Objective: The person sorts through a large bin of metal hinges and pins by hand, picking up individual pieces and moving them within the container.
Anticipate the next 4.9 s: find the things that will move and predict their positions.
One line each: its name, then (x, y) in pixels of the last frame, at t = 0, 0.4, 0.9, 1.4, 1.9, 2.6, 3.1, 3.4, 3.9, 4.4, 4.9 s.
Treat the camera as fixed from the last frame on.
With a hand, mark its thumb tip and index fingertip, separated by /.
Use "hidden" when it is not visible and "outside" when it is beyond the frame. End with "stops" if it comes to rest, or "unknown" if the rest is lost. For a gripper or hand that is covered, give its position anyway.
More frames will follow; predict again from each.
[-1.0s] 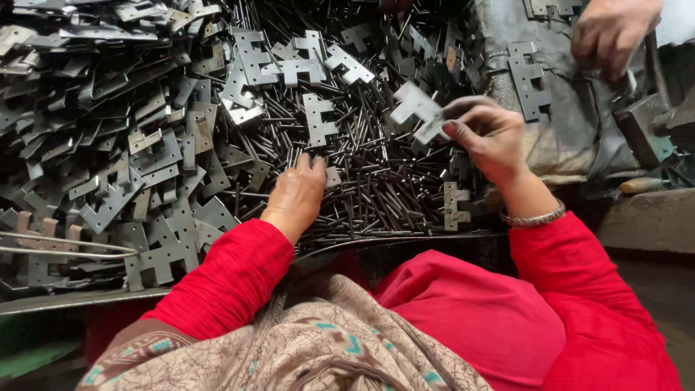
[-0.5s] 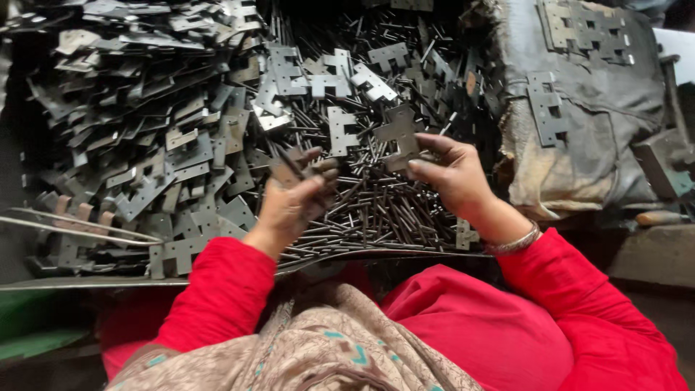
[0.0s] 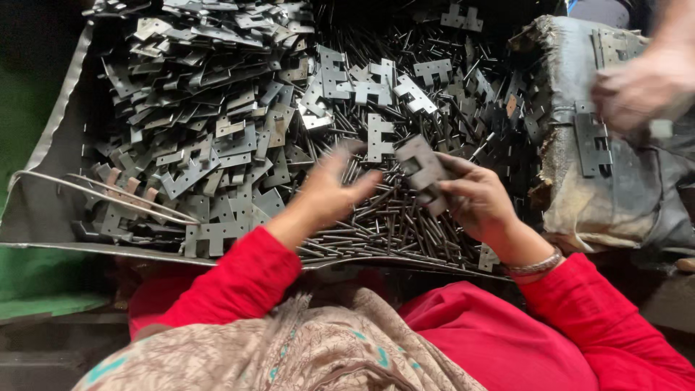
notched steel hinge leaf: (424, 172) (603, 129) (625, 144) (649, 161) hidden hidden hidden hidden hidden hidden hidden
notched steel hinge leaf: (416, 176) (592, 131) (616, 146) (641, 162) hidden hidden hidden hidden hidden hidden hidden
notched steel hinge leaf: hidden (256, 126) (347, 197) (279, 125) (349, 192) (287, 169) (396, 186) (557, 152) (628, 150) stops
notched steel hinge leaf: (379, 137) (379, 137) (379, 137) (383, 126) (450, 171) (446, 169) (406, 184) (562, 149) (640, 151) stops
notched steel hinge leaf: (489, 257) (489, 257) (489, 257) (489, 257) (489, 257) (489, 257) (489, 257) (489, 257) (489, 257) (493, 218) (530, 184)
notched steel hinge leaf: hidden hidden hidden hidden hidden hidden hidden (263, 137) (318, 148) (361, 151) (366, 156)
left hand: (372, 180)/(357, 152) (260, 138)/(260, 132) (330, 198)/(334, 181) (303, 154)/(297, 97) (334, 194)/(332, 192) (283, 141)/(294, 137) (403, 192)/(398, 177) (273, 148)/(252, 137) (309, 145)/(309, 142) (366, 168)/(379, 146) (374, 149)/(378, 150)
right hand: (442, 185)/(429, 153) (569, 150)/(583, 121) (598, 153)/(621, 114) (399, 155)/(379, 142) (474, 171)/(466, 159) (462, 187)/(452, 168) (418, 200)/(408, 165) (573, 163)/(580, 140) (527, 189)/(521, 175) (486, 231)/(491, 219) (536, 170)/(511, 145)

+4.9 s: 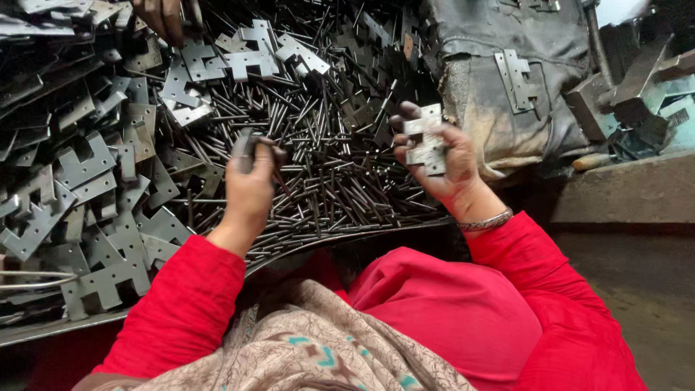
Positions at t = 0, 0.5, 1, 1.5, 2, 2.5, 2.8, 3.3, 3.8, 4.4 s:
notched steel hinge leaf: (427, 139) (301, 195) (438, 75) (528, 84) (528, 84) hidden hidden hidden hidden hidden
notched steel hinge leaf: (258, 150) (287, 187) (432, 78) (521, 84) (521, 84) hidden hidden hidden hidden hidden
notched steel hinge leaf: hidden hidden (146, 142) (144, 166) (124, 165) (197, 202) (161, 170) (262, 217) (262, 216) (199, 209)
notched steel hinge leaf: hidden hidden hidden hidden hidden hidden (406, 139) (335, 148) (324, 162) (361, 140)
left hand: (267, 139)/(272, 139) (290, 163)/(301, 153) (176, 162)/(131, 160) (182, 189)/(178, 180) (138, 189)/(119, 165) (179, 209)/(185, 193) (175, 200)/(163, 174) (246, 221)/(249, 210) (245, 218)/(243, 213) (227, 222)/(220, 209)
right hand: (430, 123)/(403, 102) (315, 199)/(289, 167) (444, 101)/(450, 66) (480, 100)/(478, 68) (403, 175)/(426, 129) (422, 161)/(432, 140) (415, 151)/(413, 138) (341, 152)/(340, 133) (330, 178)/(326, 162) (372, 149)/(364, 133)

